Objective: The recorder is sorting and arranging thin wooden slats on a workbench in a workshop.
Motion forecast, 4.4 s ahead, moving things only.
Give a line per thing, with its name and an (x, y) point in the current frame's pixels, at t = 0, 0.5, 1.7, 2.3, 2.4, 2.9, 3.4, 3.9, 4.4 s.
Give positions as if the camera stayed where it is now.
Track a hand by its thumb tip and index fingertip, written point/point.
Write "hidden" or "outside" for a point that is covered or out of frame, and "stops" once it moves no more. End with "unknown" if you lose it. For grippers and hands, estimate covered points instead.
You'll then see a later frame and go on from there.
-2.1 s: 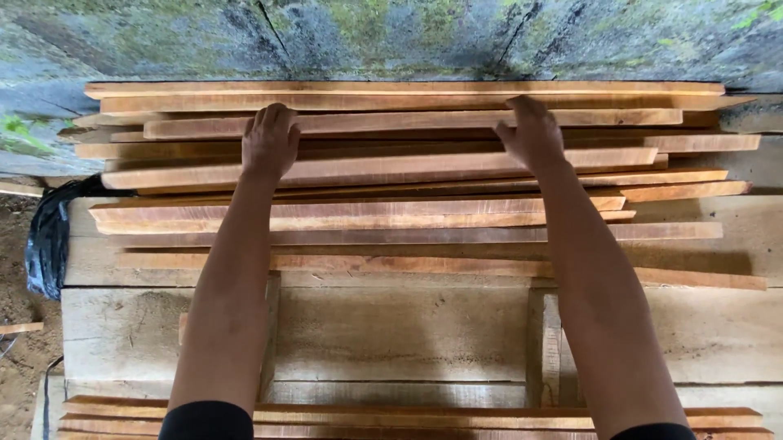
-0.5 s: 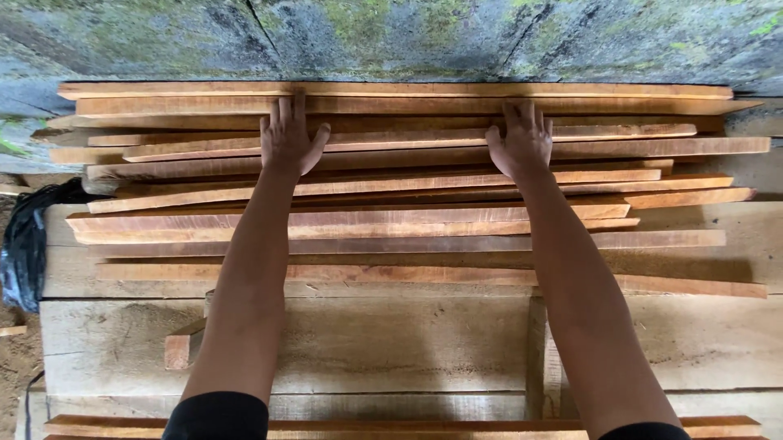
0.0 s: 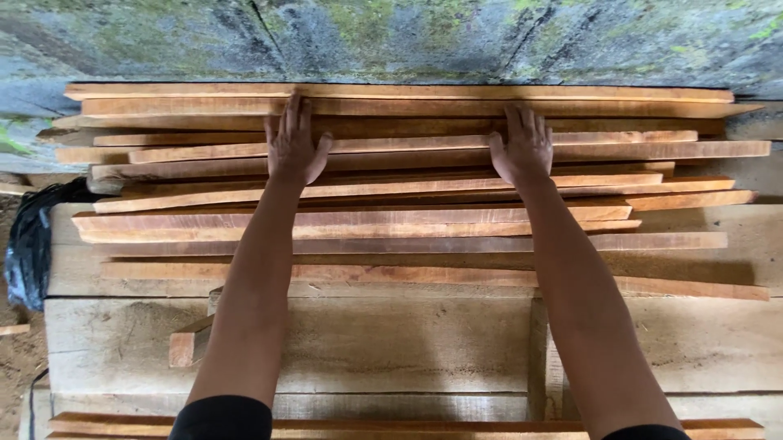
long wooden slat with pointed tip: (416, 108) (417, 105) (425, 161) (439, 217) (433, 248) (420, 348) (415, 328) (421, 326) (425, 342)
left hand: (326, 138)/(306, 104) (325, 126)/(309, 100) (344, 171)/(335, 150) (307, 220)/(291, 213) (305, 254)/(281, 244) (311, 380)/(282, 337) (333, 347)/(312, 320) (330, 329)/(313, 314) (336, 351)/(318, 331)
right hand: (492, 137)/(504, 107) (485, 129)/(505, 99) (491, 170)/(496, 140) (508, 226)/(530, 210) (509, 258)/(541, 243) (509, 374)/(552, 338) (472, 350)/(492, 322) (478, 351)/(495, 333) (471, 365)/(492, 350)

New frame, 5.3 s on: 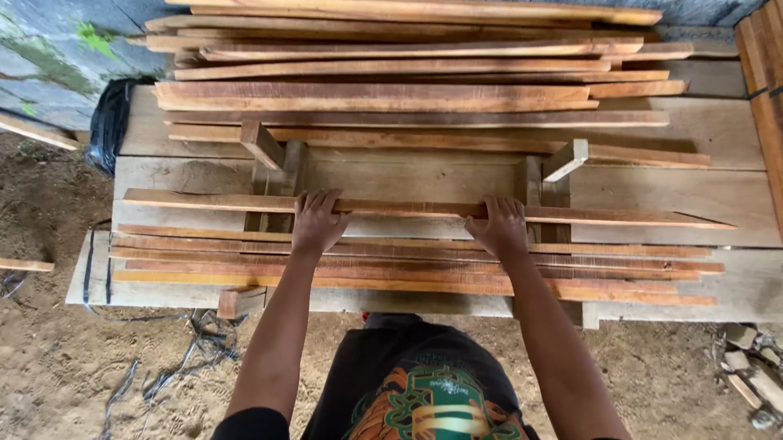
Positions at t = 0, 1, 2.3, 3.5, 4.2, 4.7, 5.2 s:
long wooden slat with pointed tip: (426, 209) (423, 230) (431, 219) stops
long light orange wooden slat: (414, 7) (414, 7) (414, 7) outside (417, 5) (435, 24) (414, 128)
left hand: (345, 215)/(342, 196) (345, 215)/(338, 224) (343, 207)/(334, 219) (358, 4)/outside (346, 17)/(344, 1) (350, 30)/(335, 10) (355, 130)/(331, 113)
right hand: (470, 219)/(483, 204) (473, 217)/(488, 230) (468, 205)/(484, 221) (475, 7)/outside (484, 12)/outside (500, 29)/(514, 9) (493, 133)/(517, 121)

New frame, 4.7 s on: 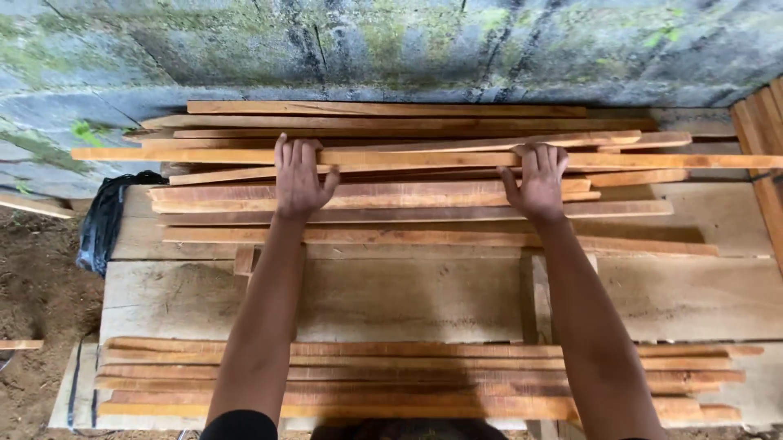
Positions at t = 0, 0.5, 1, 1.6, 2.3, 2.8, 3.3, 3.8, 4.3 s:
long light orange wooden slat: (426, 159) (405, 277) (408, 292) (411, 308) (419, 322) (416, 336) stops
left hand: (334, 167)/(317, 148) (338, 285)/(310, 267) (350, 298)/(335, 277) (339, 311)/(333, 292) (344, 325)/(340, 315) (342, 320)/(335, 332) (341, 332)/(333, 339) (349, 327)/(336, 334) (338, 253)/(330, 260)
right hand: (497, 167)/(512, 151) (493, 278)/(519, 266) (475, 301)/(491, 284) (481, 320)/(492, 298) (470, 334)/(490, 326) (483, 333)/(494, 340) (486, 334)/(497, 345) (480, 339)/(492, 348) (467, 261)/(477, 261)

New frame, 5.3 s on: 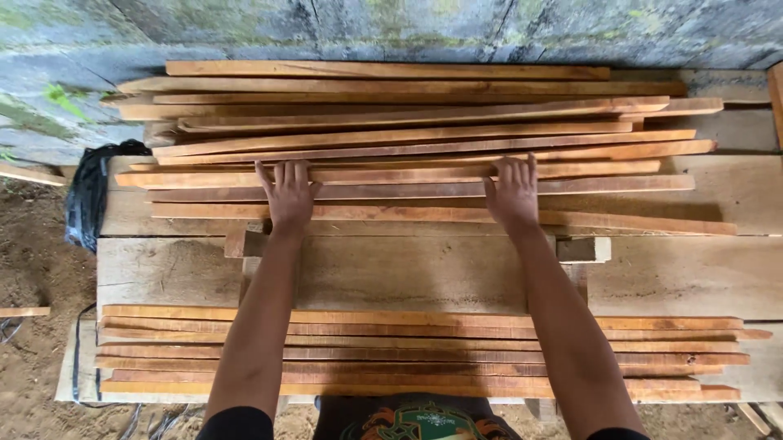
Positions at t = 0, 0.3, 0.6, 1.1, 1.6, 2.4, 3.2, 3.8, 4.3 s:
shorter reddish wooden slat: (388, 175) (392, 200) (401, 263) (407, 284) (417, 296) (418, 329) (418, 332) (421, 329) (412, 284)
left hand: (317, 187)/(302, 167) (328, 210)/(312, 188) (326, 272)/(308, 257) (348, 288)/(339, 270) (346, 296)/(338, 280) (358, 322)/(345, 313) (355, 322)/(348, 320) (365, 324)/(348, 316) (368, 284)/(344, 271)
right hand: (486, 179)/(496, 163) (490, 211)/(507, 187) (516, 277)/(538, 253) (480, 294)/(492, 275) (482, 302)/(488, 280) (487, 320)/(503, 320) (494, 322)/(502, 325) (482, 325)/(498, 321) (466, 290)/(489, 280)

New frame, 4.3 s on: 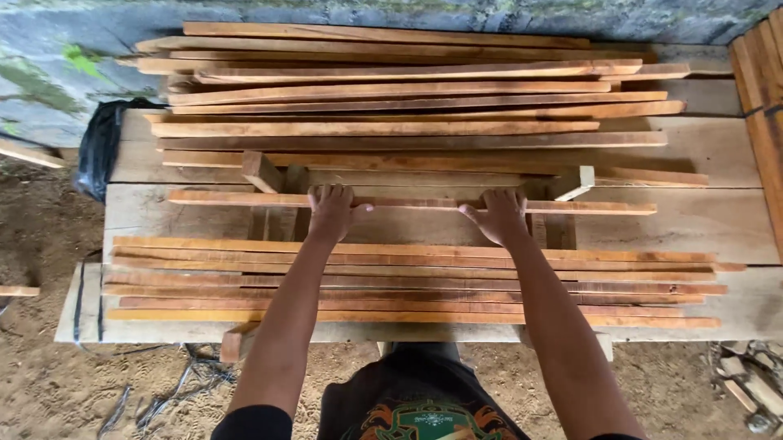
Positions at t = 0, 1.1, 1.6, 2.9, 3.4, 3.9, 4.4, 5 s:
long wooden slat with pointed tip: (428, 259) (428, 259) (428, 259) (429, 249) (424, 243) (426, 231) (433, 226) (433, 226)
long light orange wooden slat: (414, 251) (413, 238) (423, 236) (419, 220) stops
tan wooden slat with saw marks: (414, 270) (414, 270) (414, 270) (414, 270) (414, 270) (414, 270) (417, 272) (419, 249)
left hand: (371, 207)/(348, 200) (359, 245)/(337, 235) (362, 243)/(342, 229) (360, 258)/(336, 249) (351, 248)/(332, 234) (339, 252)/(333, 233) (354, 272)/(339, 265) (339, 250)/(330, 236)
right hand: (462, 208)/(483, 204) (479, 252)/(492, 239) (476, 249)/(498, 232) (467, 262)/(495, 247) (466, 256)/(499, 241) (475, 263)/(498, 235) (483, 270)/(492, 265) (475, 260)/(499, 247)

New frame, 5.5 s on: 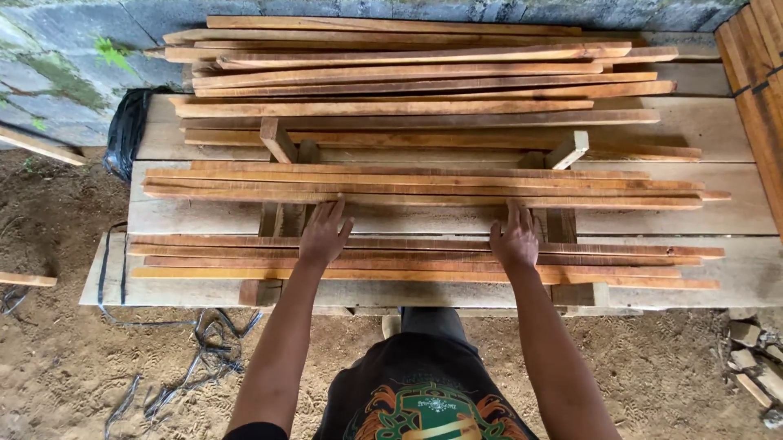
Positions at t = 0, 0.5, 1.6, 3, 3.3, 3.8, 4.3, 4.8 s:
dark brown wooden slat with knot: (426, 246) (427, 250) (427, 219) (429, 213) stops
reddish brown wooden slat: (417, 255) (417, 255) (417, 255) (421, 222) stops
salmon red wooden slat: (412, 264) (412, 264) (412, 264) (412, 264) (412, 264) (425, 253) (413, 243) (412, 233)
left hand: (350, 219)/(342, 198) (366, 251)/(347, 242) (351, 233)/(342, 212) (352, 232)/(345, 215) (350, 233)/(348, 218) (360, 260)/(341, 241) (347, 247)/(341, 236) (348, 235)/(338, 221)
right hand: (495, 226)/(507, 202) (481, 255)/(495, 239) (495, 236)/(505, 217) (492, 233)/(502, 219) (492, 236)/(499, 220) (479, 264)/(489, 241) (477, 247)/(488, 237) (479, 237)/(494, 233)

